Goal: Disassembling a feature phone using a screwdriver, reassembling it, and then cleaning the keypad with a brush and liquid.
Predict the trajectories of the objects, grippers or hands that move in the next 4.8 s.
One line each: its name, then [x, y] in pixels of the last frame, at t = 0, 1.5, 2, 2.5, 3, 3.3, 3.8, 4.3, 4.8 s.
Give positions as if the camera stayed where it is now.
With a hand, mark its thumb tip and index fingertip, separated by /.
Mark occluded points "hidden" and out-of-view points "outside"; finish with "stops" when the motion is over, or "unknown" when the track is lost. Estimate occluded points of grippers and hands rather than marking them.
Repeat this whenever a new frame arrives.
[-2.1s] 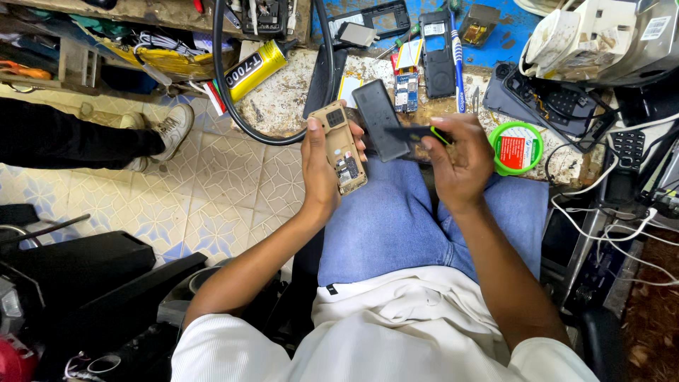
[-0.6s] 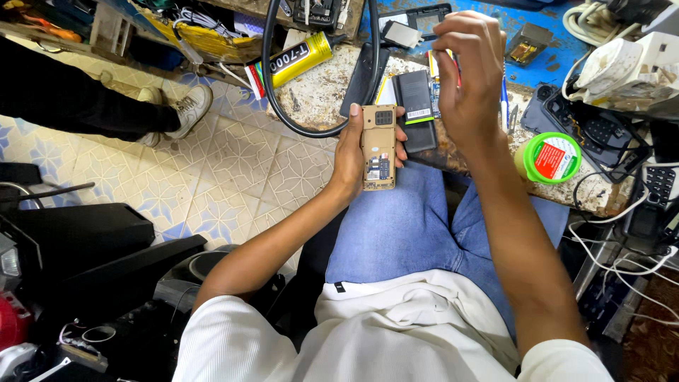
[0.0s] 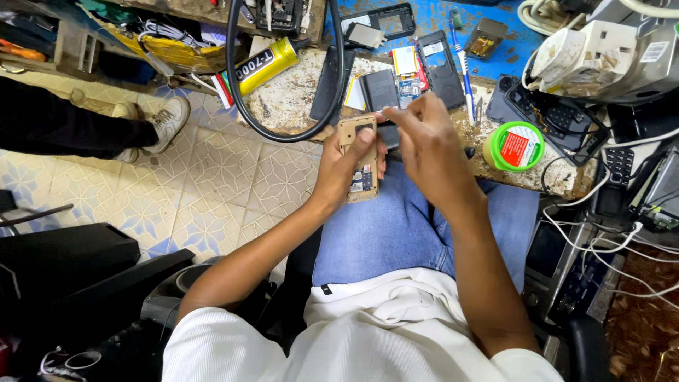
gold feature phone body: [360, 159] [365, 165] [365, 165] [365, 162] [366, 164] [368, 167] stops
green-handled screwdriver: [390, 114] [410, 156] [417, 162] [419, 158] [407, 151] [405, 150] [417, 152] [421, 148] [436, 134]
left hand: [360, 129]/[386, 121] [338, 124]/[399, 121] [340, 129]/[391, 109] [346, 127]/[384, 103] [351, 124]/[391, 107] [354, 125]/[395, 112] [357, 126]/[401, 126] [356, 125]/[401, 131] [350, 124]/[393, 121]
right hand: [407, 127]/[385, 109] [422, 160]/[412, 151] [420, 163]/[417, 155] [415, 168]/[418, 146] [432, 161]/[420, 151] [429, 160]/[419, 148] [426, 152]/[424, 137] [431, 151]/[429, 146] [449, 133]/[449, 129]

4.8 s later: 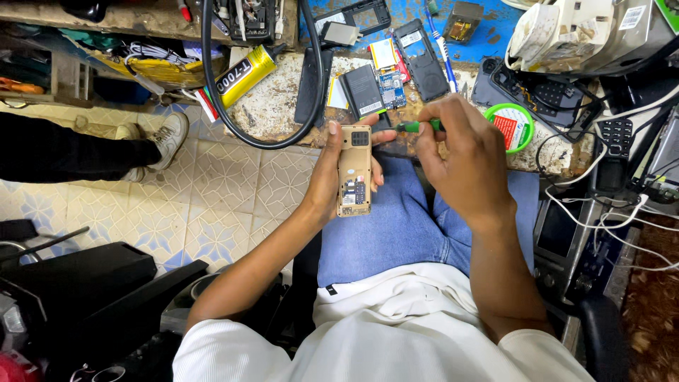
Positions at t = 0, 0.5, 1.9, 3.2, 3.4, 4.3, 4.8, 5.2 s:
green-handled screwdriver: [418, 126] [426, 134] [412, 146] [413, 136] [412, 136] [427, 126] [432, 145] [388, 169]
left hand: [331, 125]/[377, 116] [328, 124]/[382, 120] [339, 139]/[373, 117] [332, 127]/[378, 122] [330, 125]/[379, 122] [339, 123]/[376, 116] [318, 122]/[357, 104] [315, 121]/[366, 101]
right hand: [429, 124]/[427, 121] [440, 135]/[439, 132] [420, 158]/[406, 150] [412, 144]/[415, 122] [423, 139]/[421, 130] [435, 125]/[433, 123] [453, 141]/[444, 138] [406, 168]/[396, 167]

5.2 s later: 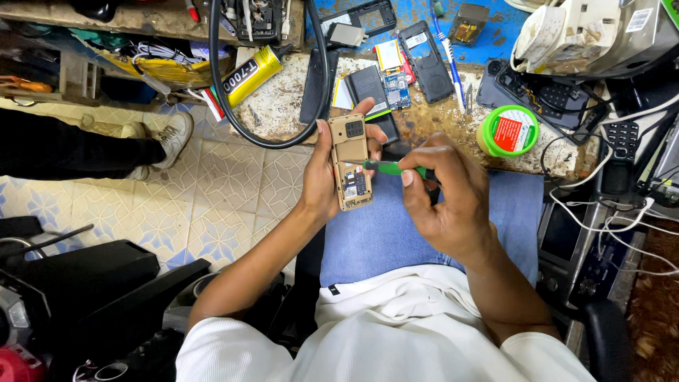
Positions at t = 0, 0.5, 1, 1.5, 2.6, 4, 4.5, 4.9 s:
green-handled screwdriver: [393, 168] [385, 172] [365, 176] [372, 176] [376, 165] [418, 127] [426, 162] [417, 157]
left hand: [320, 120]/[371, 100] [322, 122]/[379, 103] [323, 122]/[365, 96] [321, 121]/[364, 95] [321, 118]/[365, 98] [366, 135]/[389, 120] [344, 124]/[375, 105] [342, 126]/[373, 104]
right hand: [410, 167]/[400, 165] [401, 171]/[392, 169] [388, 193]/[376, 187] [383, 188]/[371, 181] [387, 170]/[387, 154] [435, 135]/[432, 122] [436, 158]/[438, 153] [429, 152]/[428, 152]

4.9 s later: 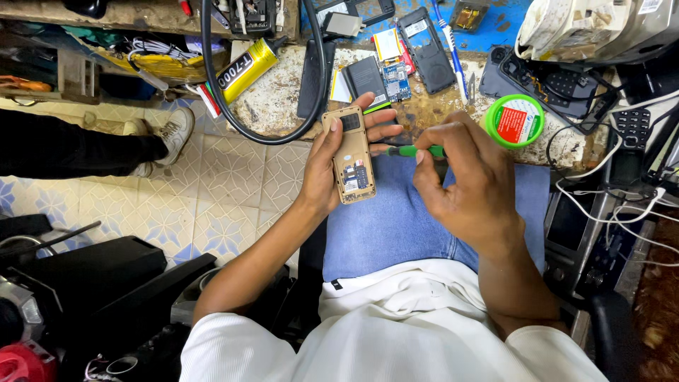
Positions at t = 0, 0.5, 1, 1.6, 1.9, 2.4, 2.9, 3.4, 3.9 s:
green-handled screwdriver: [416, 152] [414, 152] [404, 155] [394, 150] [403, 151] [404, 150] [406, 150] [426, 124] [428, 130]
left hand: [338, 121]/[371, 96] [337, 121]/[368, 94] [340, 123]/[365, 94] [341, 120]/[367, 95] [342, 120]/[369, 96] [339, 118]/[368, 95] [337, 116]/[365, 95] [353, 124]/[377, 110] [363, 129]/[382, 110]
right hand: [428, 146]/[427, 147] [427, 149]/[424, 151] [408, 156]/[410, 154] [404, 163]/[396, 149] [404, 161]/[403, 144] [410, 154]/[402, 140] [416, 154]/[414, 149] [436, 123]/[440, 119] [438, 131]/[439, 126]

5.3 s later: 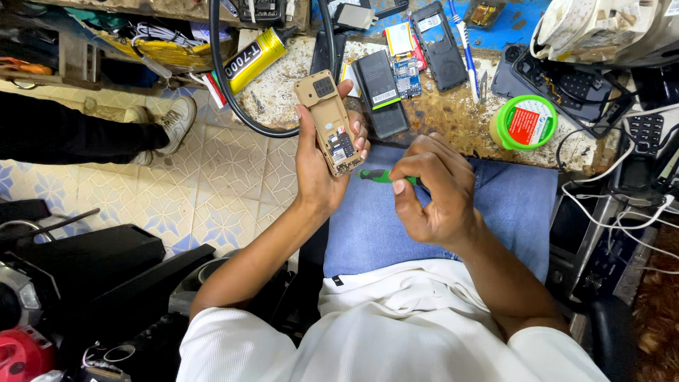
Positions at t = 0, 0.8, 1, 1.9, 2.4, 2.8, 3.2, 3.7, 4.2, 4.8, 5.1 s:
gold feature phone body: [330, 123] [330, 119] [332, 120] [361, 109] [370, 105] [366, 106] stops
green-handled screwdriver: [386, 176] [364, 180] [382, 178] [404, 171] [404, 171] [407, 167] [419, 167] [410, 168] [417, 160] [417, 157] [422, 155]
left hand: [296, 107]/[349, 83] [295, 105]/[342, 80] [301, 106]/[346, 83] [331, 86]/[380, 70] [347, 83]/[394, 73] [342, 82]/[390, 73] stops
right hand: [398, 179]/[389, 178] [379, 187]/[369, 185] [381, 185]/[375, 169] [415, 175]/[407, 159] [406, 173]/[407, 160] [421, 160]/[409, 147] [411, 169]/[407, 146] [420, 161]/[413, 148] [415, 157]/[411, 142] [431, 157]/[421, 150] [437, 155]/[429, 153]

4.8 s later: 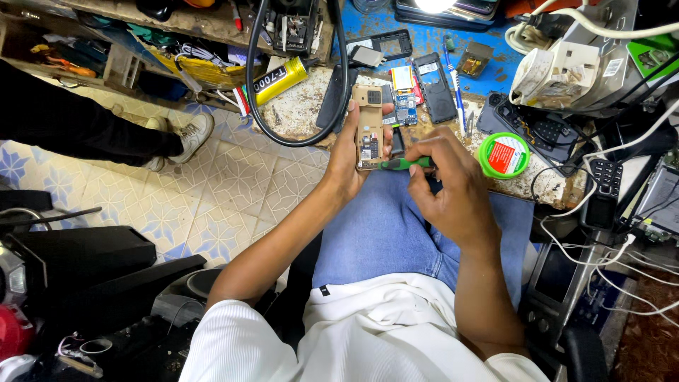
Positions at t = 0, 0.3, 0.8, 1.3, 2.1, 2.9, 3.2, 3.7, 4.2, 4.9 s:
gold feature phone body: [368, 127] [368, 127] [366, 128] [382, 145] [364, 130] stops
green-handled screwdriver: [406, 163] [410, 162] [429, 152] [433, 140] [453, 168] [441, 173] [430, 176] [414, 172] [434, 167] [427, 169]
left hand: [351, 104]/[392, 108] [350, 103]/[391, 107] [347, 104]/[389, 107] [396, 128]/[410, 135] [354, 107]/[391, 104] [350, 109]/[391, 95] [349, 111]/[382, 92] [357, 112]/[388, 96] [357, 109]/[388, 98] [353, 106]/[383, 96]
right hand: [418, 165]/[409, 157] [423, 164]/[416, 159] [440, 152]/[436, 150] [443, 142]/[441, 137] [471, 163]/[471, 157] [454, 166]/[449, 163] [434, 174]/[432, 171] [428, 181]/[423, 178] [440, 170]/[433, 160] [437, 162]/[434, 149]

